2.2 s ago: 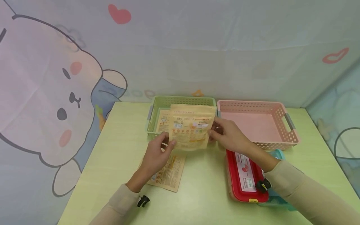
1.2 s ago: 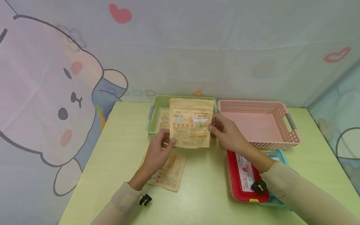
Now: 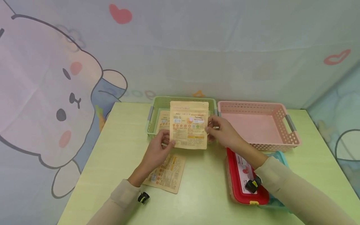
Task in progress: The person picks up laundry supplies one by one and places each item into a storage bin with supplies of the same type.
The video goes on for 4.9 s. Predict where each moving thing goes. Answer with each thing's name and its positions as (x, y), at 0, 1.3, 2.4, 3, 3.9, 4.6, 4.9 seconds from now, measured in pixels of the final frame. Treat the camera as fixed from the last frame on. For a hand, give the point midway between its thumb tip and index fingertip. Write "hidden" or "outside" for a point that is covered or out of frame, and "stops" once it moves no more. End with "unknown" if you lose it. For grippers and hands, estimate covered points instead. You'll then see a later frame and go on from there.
yellow resealable pouch: (189, 125) (182, 102) (171, 112) (173, 117) (172, 122) stops
left hand: (173, 136) (166, 111) (157, 117) (160, 121) (159, 124) stops
right hand: (203, 127) (195, 107) (185, 112) (183, 120) (182, 123) stops

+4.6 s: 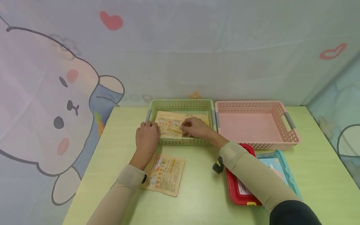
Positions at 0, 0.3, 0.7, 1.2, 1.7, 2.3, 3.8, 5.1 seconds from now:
left hand: (157, 127) (157, 127) (158, 127) (158, 126) (159, 127) (162, 139) (149, 159) (157, 155)
right hand: (179, 127) (179, 127) (180, 128) (181, 127) (177, 127) (171, 138) (174, 159) (172, 152)

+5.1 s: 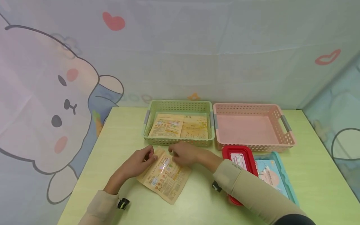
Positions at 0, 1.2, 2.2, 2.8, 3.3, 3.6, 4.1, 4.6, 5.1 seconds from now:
yellow resealable pouch: (165, 176) (166, 161) (171, 145) (174, 130) (177, 117) (181, 113) (182, 108) (180, 104) (183, 101)
left hand: (155, 155) (156, 157) (158, 147) (162, 129) (166, 115) (172, 117) (176, 119) (172, 115) (173, 112)
right hand: (170, 153) (170, 143) (176, 130) (184, 118) (192, 108) (197, 104) (199, 102) (198, 100) (201, 101)

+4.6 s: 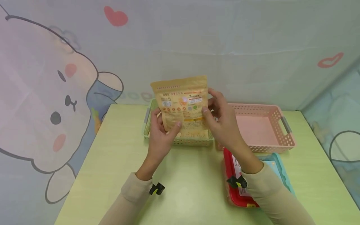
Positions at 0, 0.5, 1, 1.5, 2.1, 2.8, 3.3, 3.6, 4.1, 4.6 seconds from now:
yellow resealable pouch: (183, 104) (185, 101) (188, 101) (189, 107) (191, 111) (193, 116) (194, 119) (193, 119) (194, 119) (193, 123)
left hand: (174, 114) (174, 111) (177, 111) (179, 113) (180, 117) (182, 121) (182, 124) stops
right hand: (201, 100) (203, 101) (207, 101) (205, 105) (203, 110) (202, 117) (203, 116) (201, 118) (198, 121) (196, 123)

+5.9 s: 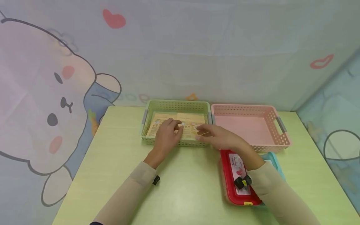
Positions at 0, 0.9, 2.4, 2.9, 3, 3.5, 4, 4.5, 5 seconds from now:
left hand: (181, 125) (187, 135) (203, 151) (211, 153) (212, 154) (219, 155) (222, 157) stops
right hand: (194, 132) (200, 137) (220, 137) (228, 141) (230, 141) (234, 145) (234, 151) stops

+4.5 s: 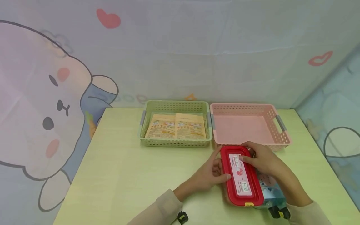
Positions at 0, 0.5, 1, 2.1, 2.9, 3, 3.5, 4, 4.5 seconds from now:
red-lidded plastic box: (240, 175) (240, 175) (240, 175) (235, 155) (233, 151) (233, 149) (231, 144) (234, 141) (234, 136)
left hand: (222, 156) (222, 156) (222, 157) (215, 139) (213, 136) (213, 134) (212, 130) (214, 130) (215, 128)
right hand: (234, 151) (234, 151) (236, 152) (235, 135) (235, 132) (235, 132) (235, 130) (238, 127) (237, 122)

